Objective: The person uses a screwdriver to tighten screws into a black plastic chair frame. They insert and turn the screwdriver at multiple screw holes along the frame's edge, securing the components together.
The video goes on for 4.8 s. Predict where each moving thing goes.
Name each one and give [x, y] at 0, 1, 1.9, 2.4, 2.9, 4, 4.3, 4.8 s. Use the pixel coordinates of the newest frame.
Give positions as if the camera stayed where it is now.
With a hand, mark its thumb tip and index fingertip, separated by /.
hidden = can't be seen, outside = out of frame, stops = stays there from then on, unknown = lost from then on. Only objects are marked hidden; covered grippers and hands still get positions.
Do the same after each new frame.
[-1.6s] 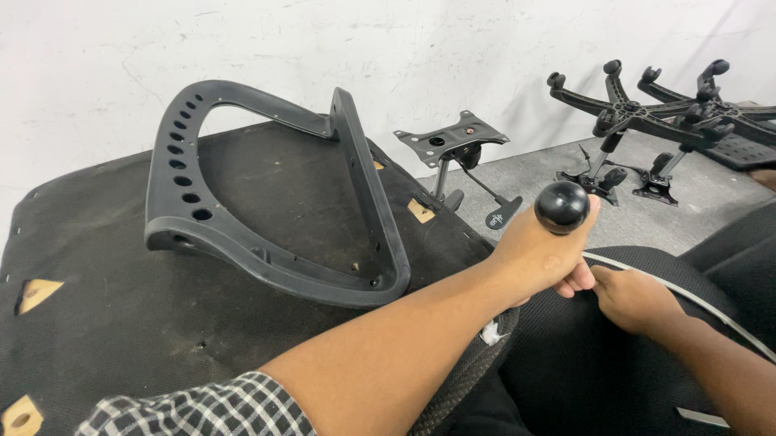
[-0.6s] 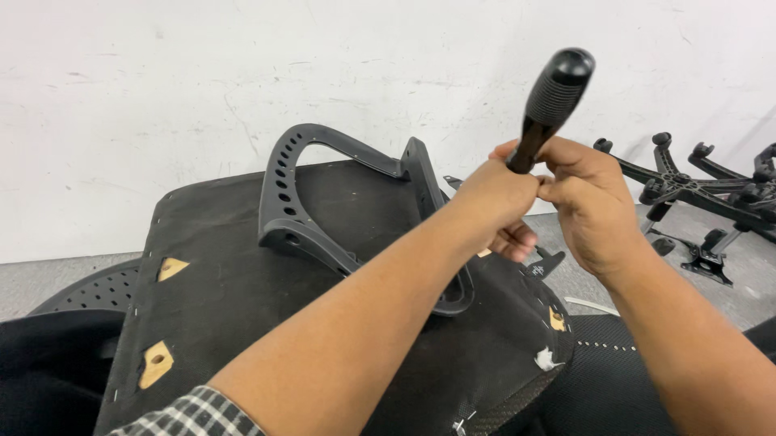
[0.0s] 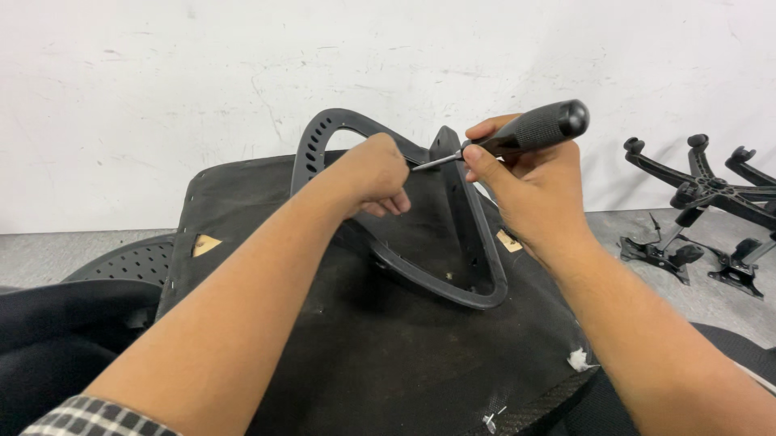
black-handled screwdriver: [500, 143] [428, 133] [417, 132] [407, 130] [405, 133] [394, 137] [388, 138] [385, 137]
black plastic armrest frame: [400, 266] [425, 279] [429, 285] [429, 286] [431, 283] [423, 282] stops
small dark screw: hidden [364, 207] [366, 223] hidden hidden hidden hidden hidden
left hand: [399, 171]/[407, 191] [358, 180]/[356, 223] [345, 200]/[359, 192] [359, 208]/[367, 206] [353, 212]/[369, 212] [349, 213]/[361, 219] stops
right hand: [467, 155]/[469, 141] [411, 135]/[426, 123] [396, 135]/[423, 96] [395, 140]/[443, 44] [412, 97]/[416, 54] [407, 121]/[387, 119] [365, 77]/[407, 105] [379, 91]/[389, 101]

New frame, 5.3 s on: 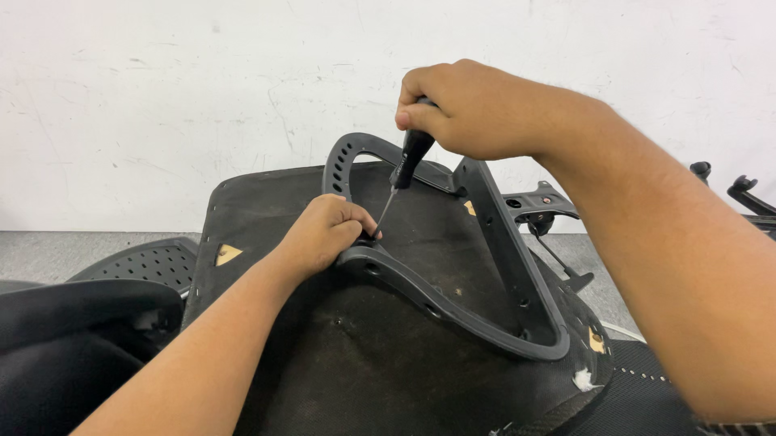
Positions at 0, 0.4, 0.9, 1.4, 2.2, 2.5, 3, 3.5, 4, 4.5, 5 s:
left hand: [355, 228]/[376, 235] [357, 227]/[374, 234] [353, 229]/[374, 235] [354, 228]/[375, 235] [353, 226]/[375, 233] [352, 228]/[374, 234] [354, 228]/[374, 235] [355, 228]/[374, 235] [355, 227]/[374, 235] [380, 181]/[395, 187] [404, 189]/[399, 170]
right hand: [407, 115]/[415, 125] [412, 144]/[414, 136] [395, 148]/[400, 141] [369, 117]/[407, 122] [396, 127]/[421, 128] [388, 149]/[389, 145] [418, 142]/[400, 120] [396, 151]/[394, 145] [399, 126]/[411, 134] [388, 114]/[384, 94] [391, 106]/[399, 82]

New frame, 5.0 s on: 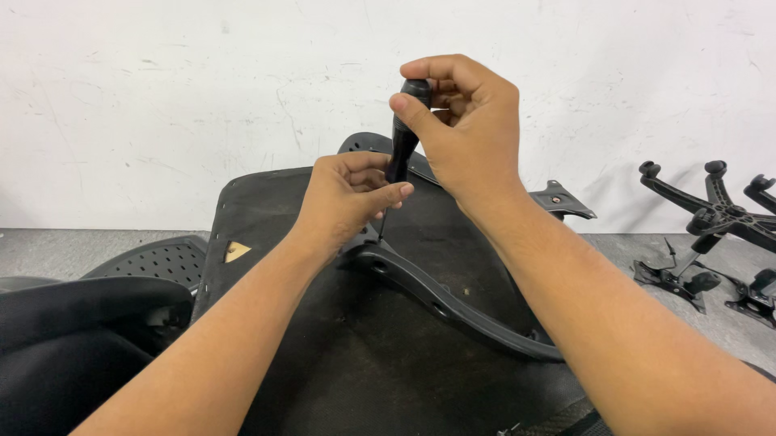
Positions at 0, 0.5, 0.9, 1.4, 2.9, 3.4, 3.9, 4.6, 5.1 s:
black-handled screwdriver: [401, 151] [402, 148] [405, 149] [409, 148] [416, 149] [407, 152] [417, 151] stops
left hand: [408, 187]/[404, 168] [406, 171]/[397, 164] [412, 178]/[405, 166] [413, 181]/[402, 163] [415, 173]/[406, 155] [425, 177]/[402, 160] [429, 183]/[413, 156] [423, 171]/[424, 158] [418, 169]/[409, 157]
right hand: [395, 103]/[403, 79] [398, 99]/[396, 75] [396, 96]/[399, 75] [405, 95]/[406, 74] [415, 93]/[418, 72] [411, 92]/[412, 73] [413, 88]/[422, 67] [432, 88]/[430, 64] [421, 93]/[422, 66]

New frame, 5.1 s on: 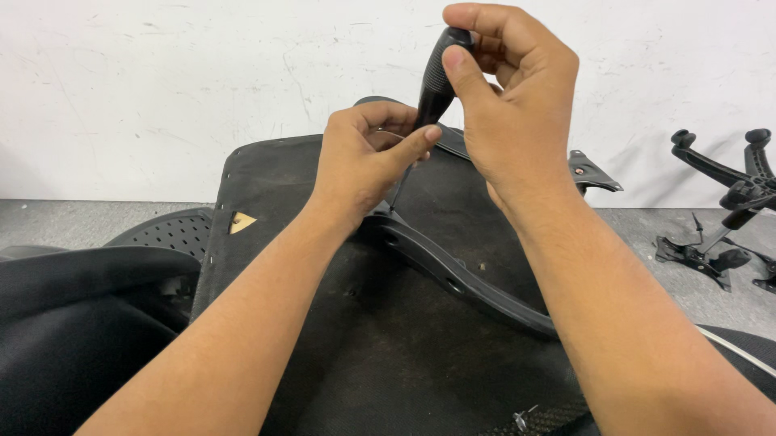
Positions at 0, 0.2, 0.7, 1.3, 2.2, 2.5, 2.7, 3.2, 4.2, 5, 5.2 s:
black-handled screwdriver: [429, 113] [428, 114] [428, 119] [425, 114] [407, 117] [420, 112] [426, 116] [419, 113] [301, 96] [329, 124] [352, 117]
left hand: [435, 137]/[425, 125] [432, 138]/[426, 121] [441, 145]/[426, 128] [436, 144]/[420, 131] [440, 142]/[416, 139] [420, 136]/[417, 122] [434, 144]/[424, 127] [439, 141]/[421, 132] [320, 91]/[331, 100] [345, 126]/[357, 134] [371, 123]/[375, 129]
right hand: [441, 48]/[443, 14] [442, 54]/[444, 20] [427, 53]/[437, 15] [418, 44]/[429, 67] [399, 81]/[396, 40] [418, 71]/[411, 23] [414, 66]/[428, 13] [415, 60]/[429, 17] [399, 214]/[399, 206] [397, 226]/[391, 201] [389, 169]/[382, 148]

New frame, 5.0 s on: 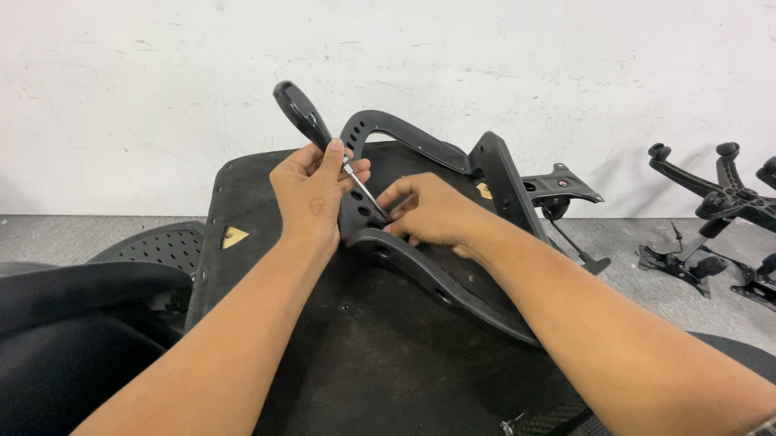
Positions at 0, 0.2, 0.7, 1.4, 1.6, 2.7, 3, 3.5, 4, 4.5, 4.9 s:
black-handled screwdriver: [321, 138] [344, 132] [392, 139] [425, 118] [421, 123] [411, 132] [418, 130] [423, 130] stops
left hand: [338, 140]/[349, 148] [363, 138]/[366, 142] [409, 158]/[401, 148] [361, 192]/[328, 178] [367, 210]/[344, 168] [374, 208]/[383, 233] [373, 209]/[383, 234] [379, 208]/[388, 233] [378, 212]/[388, 231] [375, 212]/[390, 230] [372, 211]/[389, 228]
right hand: [388, 236]/[383, 212] [380, 181]/[374, 161] [386, 120]/[392, 84] [437, 63]/[443, 38] [429, 72]/[435, 49] [419, 90]/[419, 52] [427, 87]/[424, 49] [434, 84]/[433, 51] [437, 86]/[436, 56] stops

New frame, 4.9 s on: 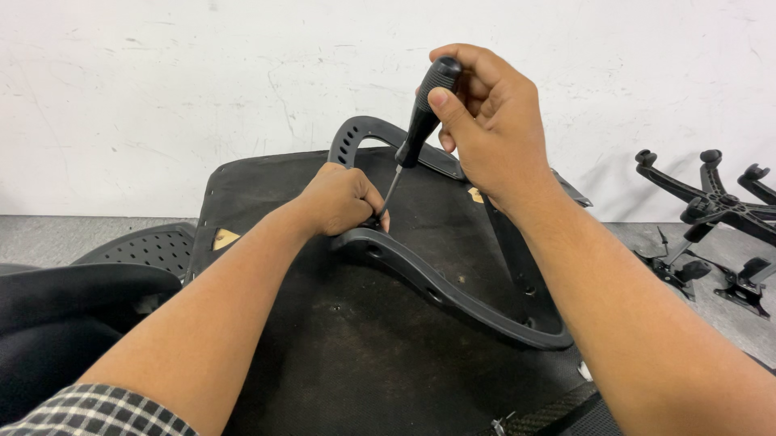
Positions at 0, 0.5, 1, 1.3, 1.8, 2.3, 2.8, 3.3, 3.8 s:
left hand: [366, 212]/[383, 229] [366, 219]/[382, 221] [369, 217]/[382, 220] [366, 214]/[382, 225] [394, 158]/[390, 218] [392, 163]/[389, 205] [386, 161]/[384, 209] [390, 153]/[384, 210] [387, 151]/[385, 224]
right hand: [430, 93]/[427, 60] [426, 92]/[430, 64] [410, 89]/[415, 60] [419, 79]/[412, 54] [426, 77]/[421, 43] [411, 80]/[410, 48] [407, 86]/[413, 60] [405, 83]/[412, 52] [418, 71]/[415, 44]

